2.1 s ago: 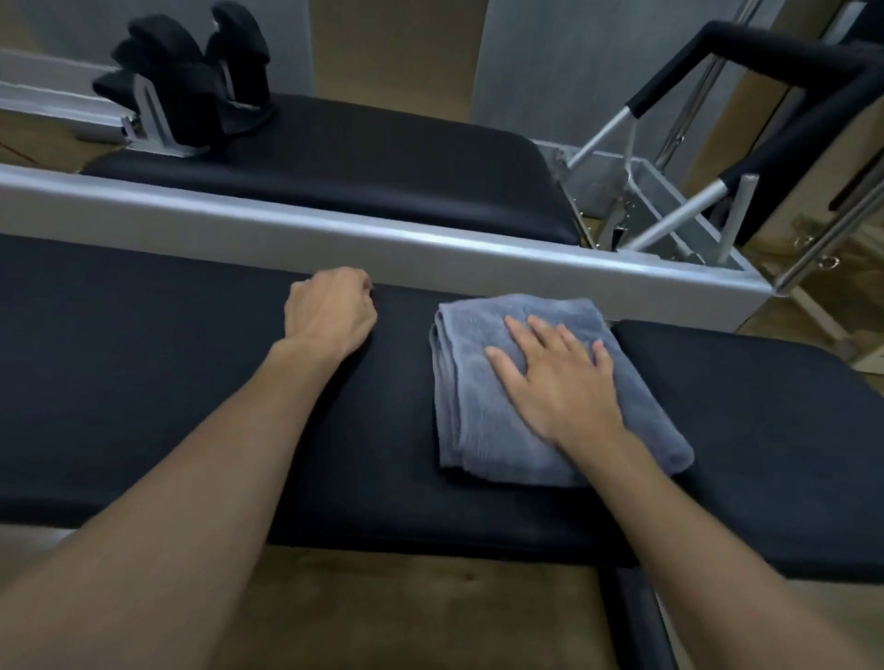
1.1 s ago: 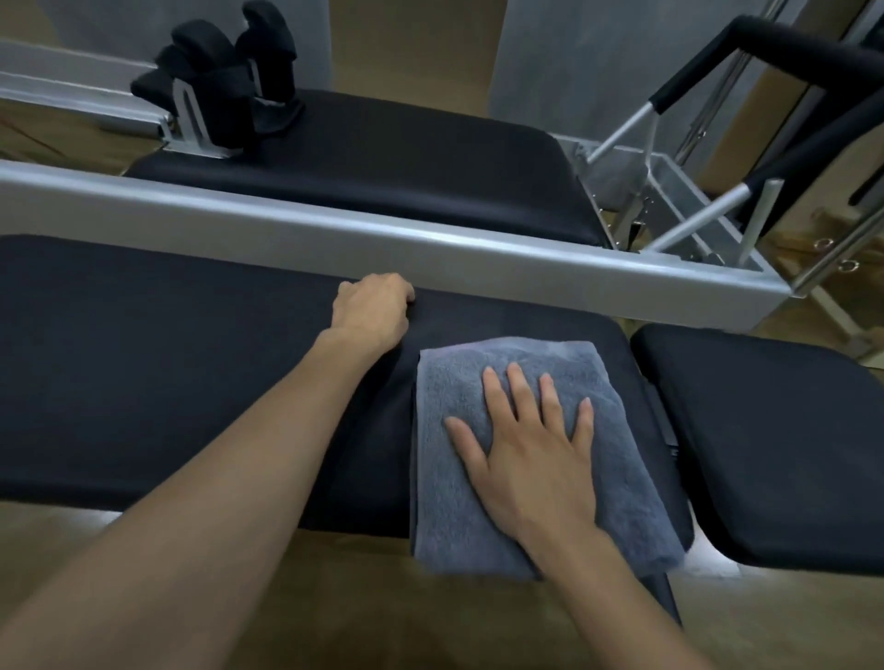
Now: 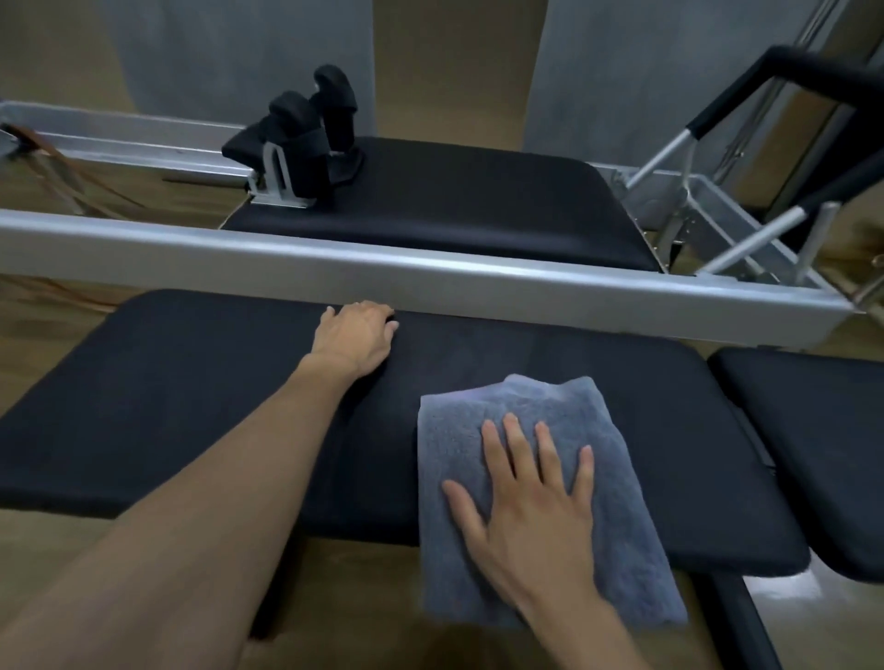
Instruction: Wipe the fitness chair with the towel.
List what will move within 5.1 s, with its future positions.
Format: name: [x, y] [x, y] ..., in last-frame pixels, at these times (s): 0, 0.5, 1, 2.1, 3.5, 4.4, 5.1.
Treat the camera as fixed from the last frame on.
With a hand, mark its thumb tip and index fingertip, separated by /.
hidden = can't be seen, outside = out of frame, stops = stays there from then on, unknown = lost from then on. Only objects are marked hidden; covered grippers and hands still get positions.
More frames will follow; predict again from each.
folded gray towel: [536, 504] [479, 342] [405, 461] [315, 433] [238, 415] [228, 325] [152, 348]
left hand: [390, 322]/[386, 314] [321, 313]/[325, 299] [314, 318]/[319, 301] [259, 308]/[250, 297] [182, 303]/[194, 296] [76, 300]/[104, 318] [35, 291]/[77, 311]
right hand: [452, 481]/[488, 438] [424, 302]/[449, 300] [327, 439]/[375, 390] [232, 426]/[280, 381] [155, 394]/[215, 355] [155, 300]/[199, 286] [63, 324]/[103, 300]

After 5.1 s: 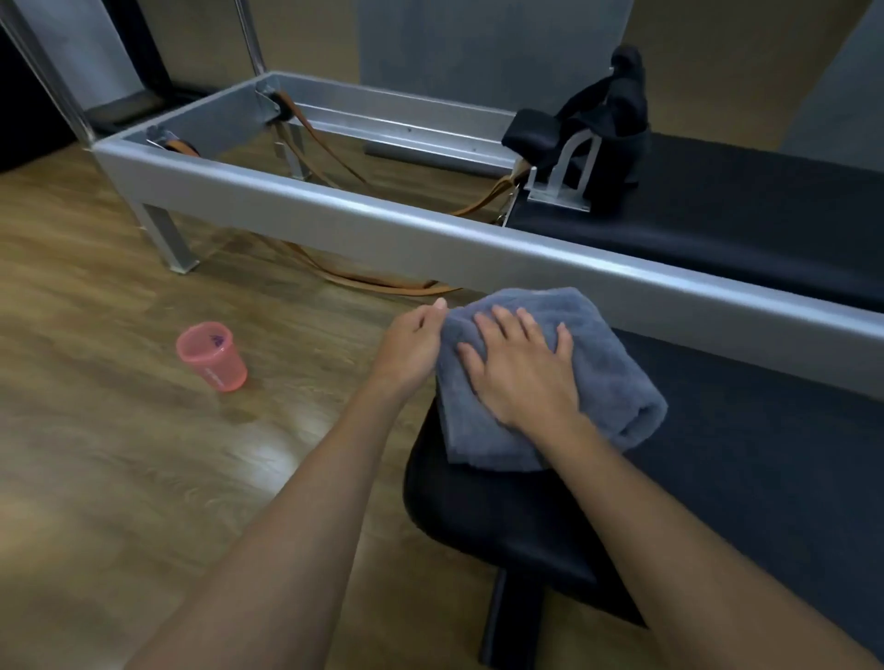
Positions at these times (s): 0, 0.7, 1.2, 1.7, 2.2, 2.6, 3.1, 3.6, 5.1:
folded gray towel: [539, 380] [506, 472] [544, 496] [584, 393] outside outside outside outside [733, 445]
left hand: [440, 299]/[453, 320] [418, 400]/[440, 417] [493, 422]/[475, 372] [580, 356]/[559, 326] outside outside outside outside [743, 419]/[698, 370]
right hand: [465, 340]/[477, 312] [414, 452]/[419, 402] [469, 472]/[480, 392] [552, 368]/[562, 311] [883, 436]/outside outside outside outside [697, 431]/[718, 357]

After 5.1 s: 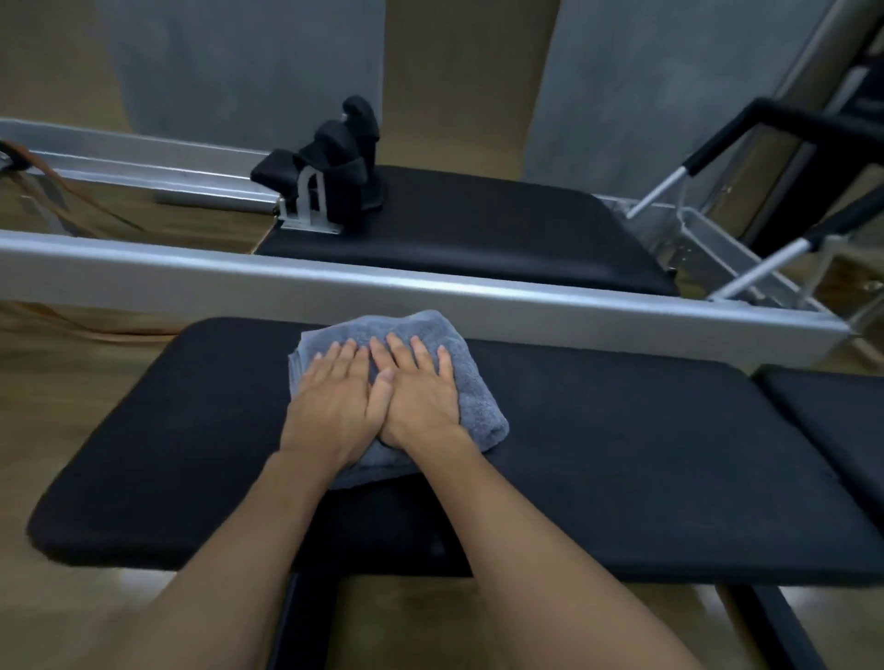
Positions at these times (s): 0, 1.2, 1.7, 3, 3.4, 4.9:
folded gray towel: [394, 397] [801, 439] outside outside outside hidden
left hand: [381, 371]/[363, 343] [794, 450]/[768, 422] outside outside outside unknown
right hand: [366, 392]/[375, 329] [814, 411]/[824, 390] outside outside outside unknown

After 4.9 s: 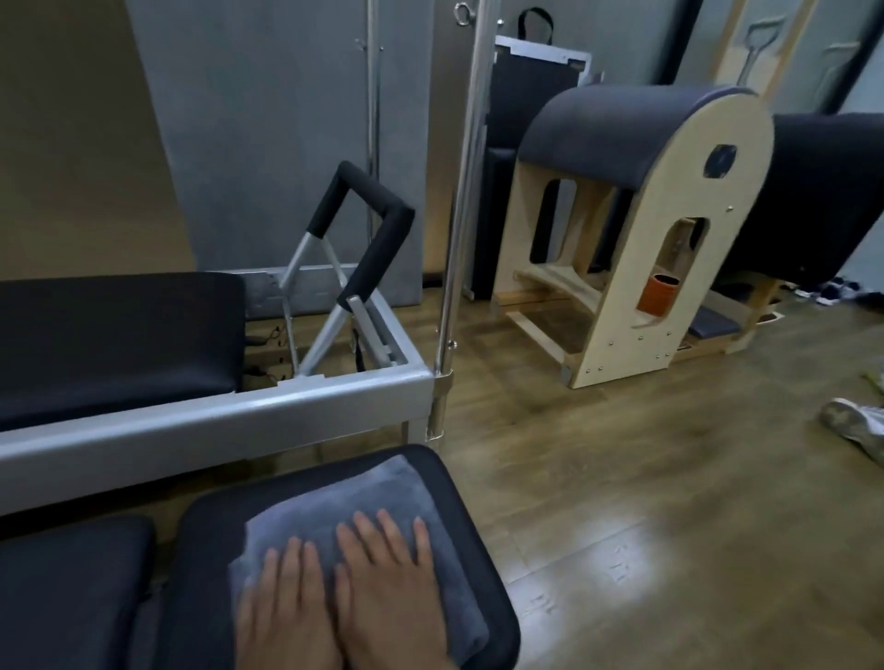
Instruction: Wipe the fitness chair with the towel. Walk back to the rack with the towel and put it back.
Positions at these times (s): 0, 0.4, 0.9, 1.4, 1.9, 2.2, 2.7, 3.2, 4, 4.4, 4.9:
folded gray towel: hidden [360, 587] [301, 579] outside hidden hidden hidden hidden hidden hidden hidden

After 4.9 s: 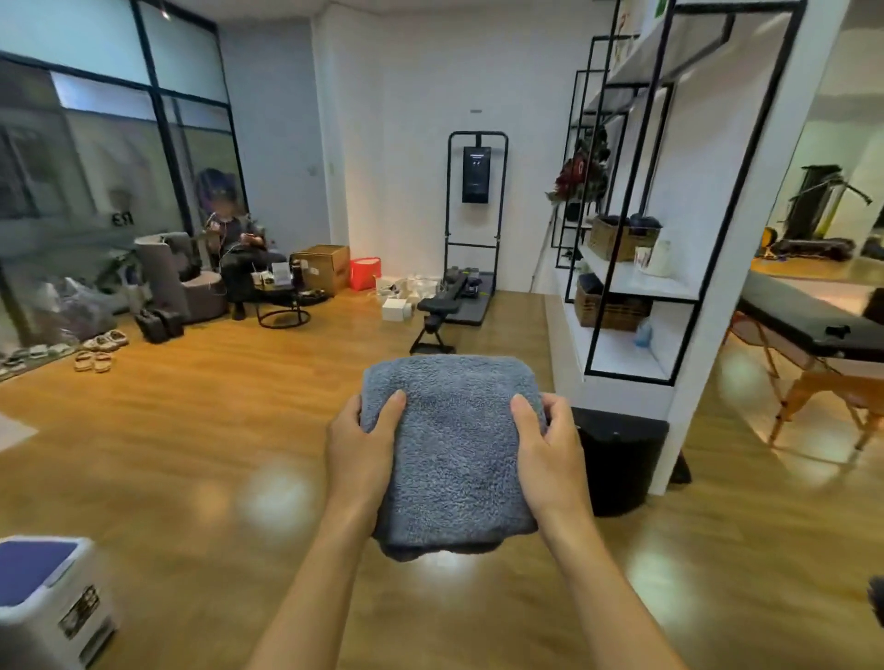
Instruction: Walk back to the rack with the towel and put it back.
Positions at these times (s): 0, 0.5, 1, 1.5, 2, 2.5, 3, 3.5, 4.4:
folded gray towel: [453, 453] [442, 282] [444, 243] [483, 239] [534, 257] [571, 303] [622, 341] [628, 354] [629, 348]
left hand: [402, 392]/[402, 399] [422, 257]/[422, 261] [432, 226]/[432, 228] [477, 226]/[475, 230] [535, 247]/[532, 251] [576, 297]/[583, 293] [626, 329]/[634, 326] [627, 349]/[634, 351] [615, 348]/[625, 347]
right hand: [517, 394]/[522, 398] [470, 255]/[473, 260] [462, 227]/[465, 230] [500, 229]/[502, 232] [548, 252]/[550, 254] [581, 302]/[582, 302] [632, 341]/[640, 343] [631, 353]/[642, 356] [623, 361]/[632, 356]

